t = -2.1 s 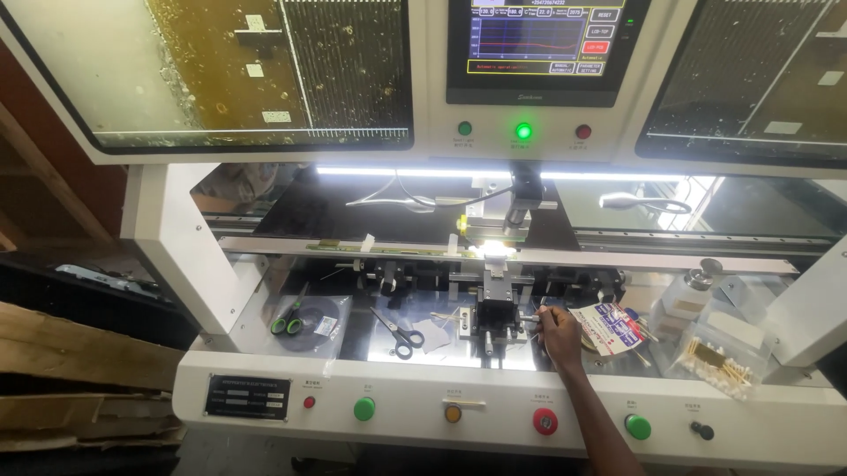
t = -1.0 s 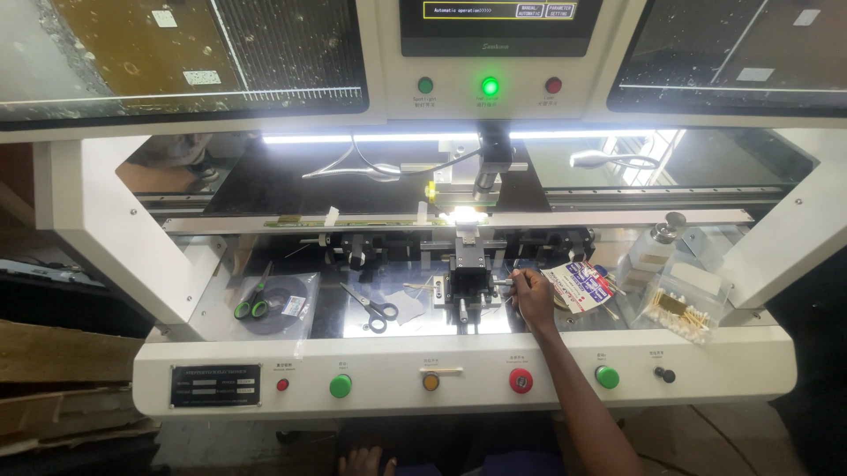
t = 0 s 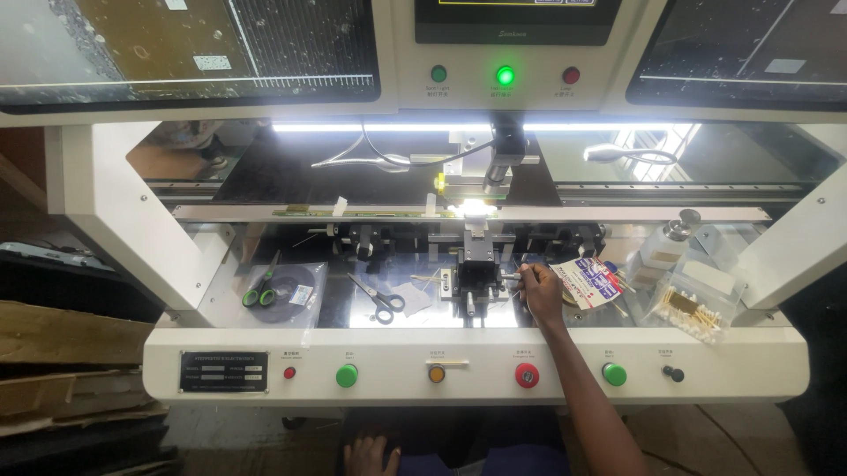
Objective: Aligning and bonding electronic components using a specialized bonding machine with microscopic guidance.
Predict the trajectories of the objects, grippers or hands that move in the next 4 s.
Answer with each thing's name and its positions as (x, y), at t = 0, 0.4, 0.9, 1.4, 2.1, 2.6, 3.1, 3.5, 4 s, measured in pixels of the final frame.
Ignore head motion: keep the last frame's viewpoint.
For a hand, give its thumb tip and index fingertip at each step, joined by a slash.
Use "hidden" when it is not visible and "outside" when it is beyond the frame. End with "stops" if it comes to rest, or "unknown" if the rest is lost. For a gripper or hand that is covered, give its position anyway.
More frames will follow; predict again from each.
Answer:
left hand: (401, 448)/(386, 441) (400, 449)/(386, 440) (399, 451)/(386, 440) (443, 472)/outside (437, 458)/(425, 470) (436, 457)/(427, 465) (433, 459)/(421, 473) stops

